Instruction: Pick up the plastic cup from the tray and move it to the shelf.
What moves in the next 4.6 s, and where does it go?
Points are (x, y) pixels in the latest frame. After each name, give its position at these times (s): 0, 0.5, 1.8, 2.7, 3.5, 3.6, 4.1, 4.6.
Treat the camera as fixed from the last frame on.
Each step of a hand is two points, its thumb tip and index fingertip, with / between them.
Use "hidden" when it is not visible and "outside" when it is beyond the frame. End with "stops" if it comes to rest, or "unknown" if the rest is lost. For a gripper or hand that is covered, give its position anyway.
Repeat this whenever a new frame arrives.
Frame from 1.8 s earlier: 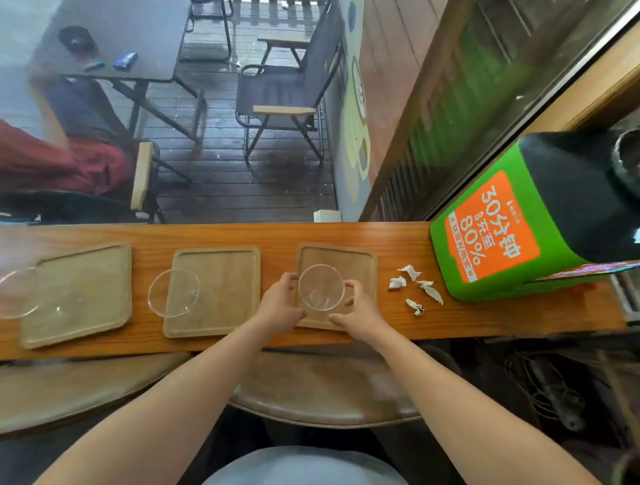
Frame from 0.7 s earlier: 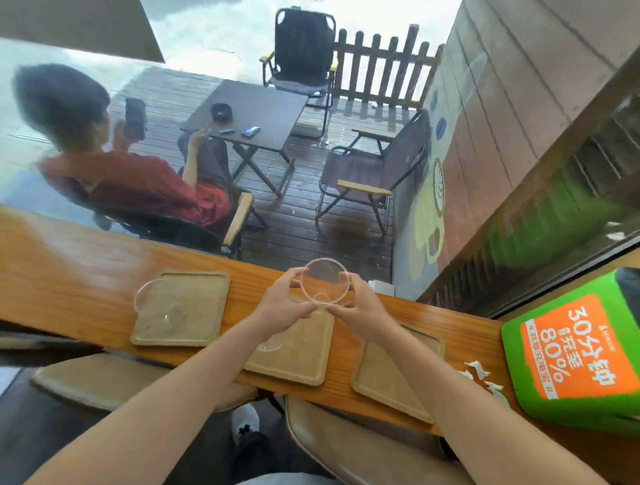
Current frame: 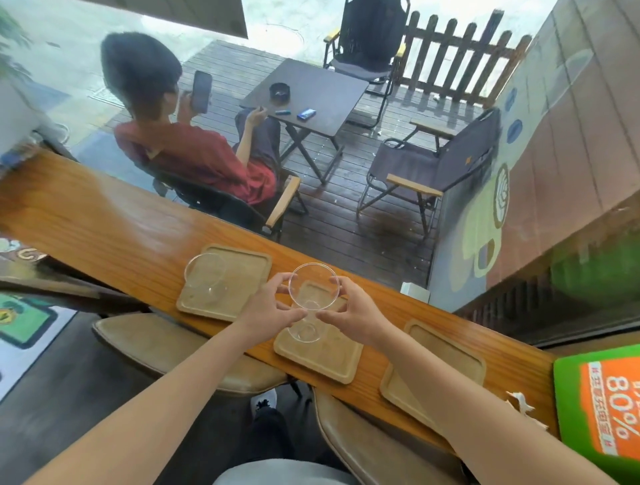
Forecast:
clear plastic cup: (314, 290) (308, 313) (306, 322) stops
clear plastic cup: (206, 277) (206, 277) (206, 277) (206, 277) (205, 273) (205, 273) (223, 265) (275, 245)
left hand: (308, 310)/(298, 275) (303, 330)/(296, 298) (286, 317)/(290, 303) (252, 307)/(250, 307) (189, 294)/(188, 272) (193, 293)/(194, 262) (219, 280)/(220, 251) (269, 262)/(273, 228)
right hand: (313, 311)/(327, 277) (312, 331)/(326, 298) (326, 324)/(321, 317) (277, 285)/(284, 277) (211, 294)/(234, 272) (209, 291)/(233, 266) (222, 280)/(245, 261) (271, 262)/(296, 248)

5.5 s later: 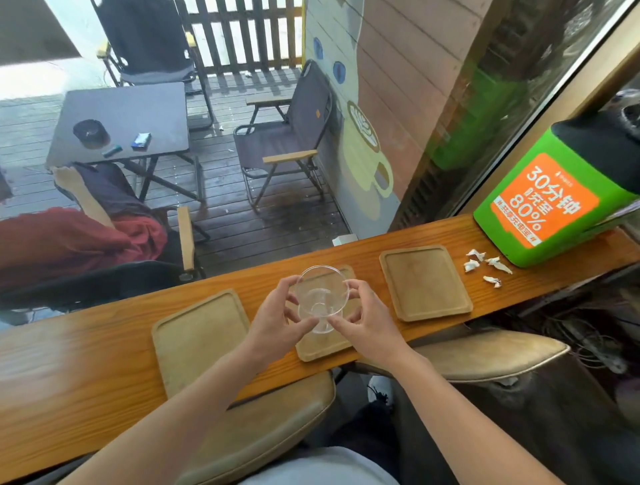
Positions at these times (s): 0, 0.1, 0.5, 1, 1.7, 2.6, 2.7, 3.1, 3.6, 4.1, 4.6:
clear plastic cup: (320, 314) (320, 314) (320, 314) (320, 314) (322, 314) (319, 314) (319, 314) (311, 292) (385, 267) outside outside
clear plastic cup: (320, 316) (320, 316) (320, 316) (320, 317) (321, 317) (320, 317) (320, 317) (311, 296) (384, 274) outside outside
clear plastic cup: (322, 294) (323, 299) (323, 306) (321, 310) (322, 311) (320, 311) (320, 311) (311, 289) (388, 259) outside outside
left hand: (321, 317)/(306, 276) (321, 321)/(307, 279) (323, 325)/(308, 287) (316, 331)/(306, 295) (303, 314)/(307, 300) (320, 332)/(312, 297) (319, 331)/(311, 298) (314, 308)/(301, 277) (388, 274)/(380, 243) outside outside
right hand: (325, 315)/(339, 283) (325, 318)/(339, 288) (327, 323)/(339, 297) (334, 317)/(342, 295) (342, 313)/(340, 303) (323, 331)/(329, 296) (322, 332)/(328, 296) (313, 310)/(318, 276) (388, 272)/(399, 250) outside outside

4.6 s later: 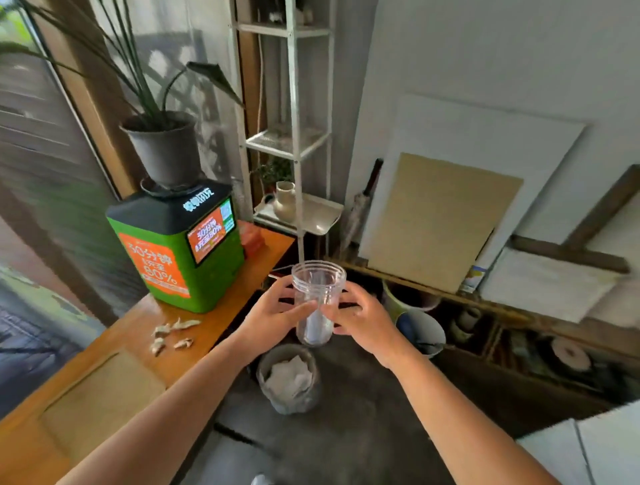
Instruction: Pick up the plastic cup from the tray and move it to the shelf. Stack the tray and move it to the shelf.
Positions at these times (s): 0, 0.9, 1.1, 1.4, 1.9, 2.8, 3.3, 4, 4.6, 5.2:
clear plastic cup: (317, 302) (327, 191) (330, 190) (336, 182) (323, 201) (323, 206) (323, 206) hidden hidden hidden
clear plastic cup: (317, 309) (327, 194) (330, 192) (336, 182) (324, 200) (327, 197) hidden hidden hidden hidden
clear plastic cup: (318, 295) (328, 188) (330, 187) (335, 181) (323, 200) (323, 203) (323, 203) hidden hidden hidden
left hand: (315, 303)/(308, 278) (326, 188)/(325, 179) (330, 190)/(326, 179) (340, 186)/(329, 178) (325, 204)/(314, 196) (326, 203)/(319, 202) (303, 243)/(299, 241) (213, 382)/(210, 387) (121, 399)/(117, 404) (75, 429)/(52, 438)
right hand: (317, 304)/(327, 281) (327, 191)/(332, 186) (330, 189)/(333, 187) (336, 187)/(339, 183) (326, 205)/(326, 200) (336, 202)/(335, 201) (315, 231)/(315, 232) (224, 358)/(216, 357) (156, 363)/(151, 366) (144, 381)/(139, 372)

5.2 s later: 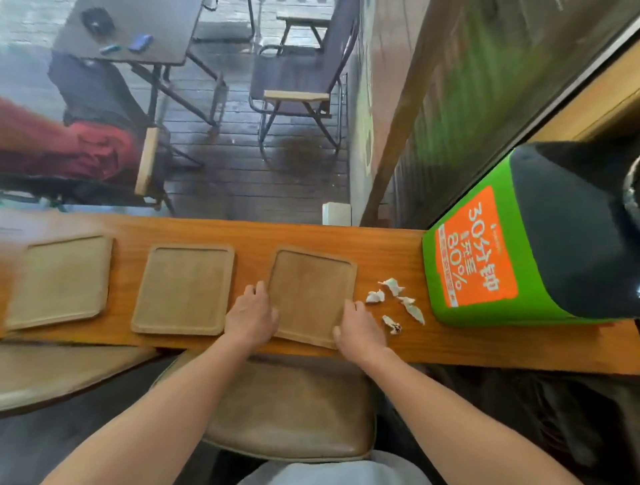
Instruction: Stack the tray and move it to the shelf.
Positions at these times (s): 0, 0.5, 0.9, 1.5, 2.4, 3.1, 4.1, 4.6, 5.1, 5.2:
square wooden tray: (310, 297) (309, 296) (298, 307) (261, 297) (178, 284) (186, 286) stops
left hand: (276, 306)/(266, 289) (278, 297)/(261, 290) (269, 301)/(250, 303) (224, 295)/(213, 292) (141, 282)/(140, 281) (148, 295)/(143, 291) (98, 290)/(104, 286) (21, 282)/(24, 286) (1, 288)/outside (6, 287)/outside
right hand: (336, 324)/(342, 305) (327, 317)/(356, 304) (328, 316)/(340, 318) (295, 301)/(303, 304) (208, 289)/(225, 292) (211, 299)/(243, 291) (196, 284)/(211, 281) (87, 282)/(100, 288) (80, 284)/(100, 283) (84, 284)/(105, 281)

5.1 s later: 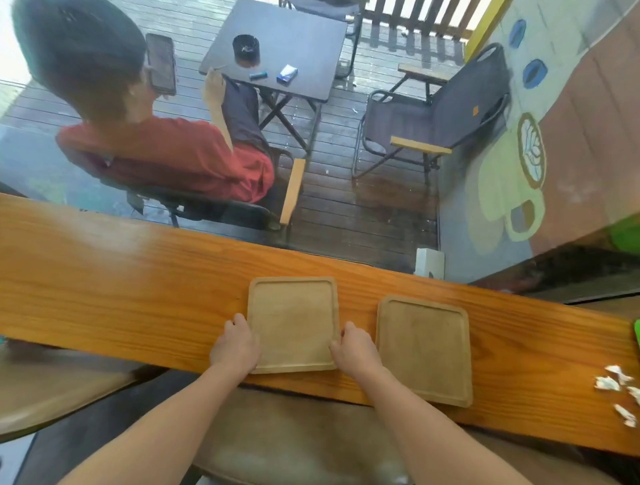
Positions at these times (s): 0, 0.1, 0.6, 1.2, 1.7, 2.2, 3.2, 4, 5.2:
square wooden tray: (293, 324) (292, 324) (290, 330) (344, 332) (410, 361) (423, 344) (426, 347) (422, 345) (423, 352)
left hand: (253, 330)/(245, 330) (254, 329)/(242, 327) (265, 327)/(235, 330) (322, 322)/(304, 322) (389, 350)/(367, 349) (406, 341)/(379, 341) (402, 350)/(381, 343) (397, 354)/(382, 352) (398, 330)/(386, 356)
right hand: (334, 337)/(342, 335) (333, 336)/(343, 333) (322, 337)/(344, 343) (376, 349)/(386, 350) (447, 382)/(449, 381) (465, 356)/(468, 355) (466, 372)/(470, 354) (466, 375)/(461, 358) (460, 353)/(453, 364)

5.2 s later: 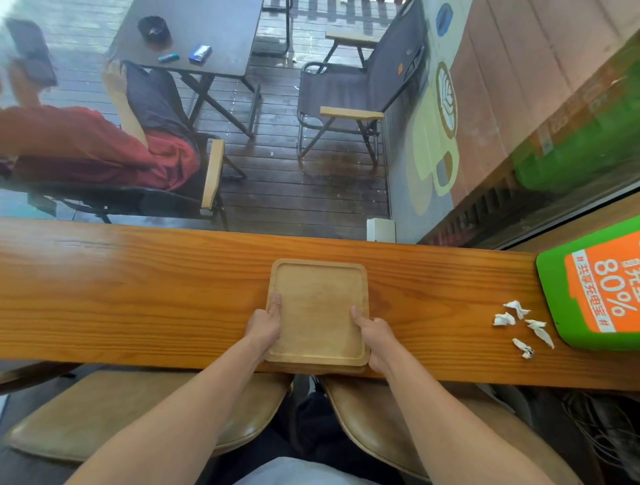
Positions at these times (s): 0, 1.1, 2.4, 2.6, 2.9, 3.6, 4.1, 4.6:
square wooden tray: (317, 318) outside outside outside outside outside outside outside
square wooden tray: (317, 322) (428, 425) outside outside outside outside outside outside
square wooden tray: (318, 312) (444, 411) outside outside outside outside outside outside
left hand: (278, 291)/(279, 320) (411, 339)/(396, 355) outside outside outside outside outside outside
right hand: (349, 307)/(353, 320) (516, 455)/(498, 437) outside outside outside outside outside outside

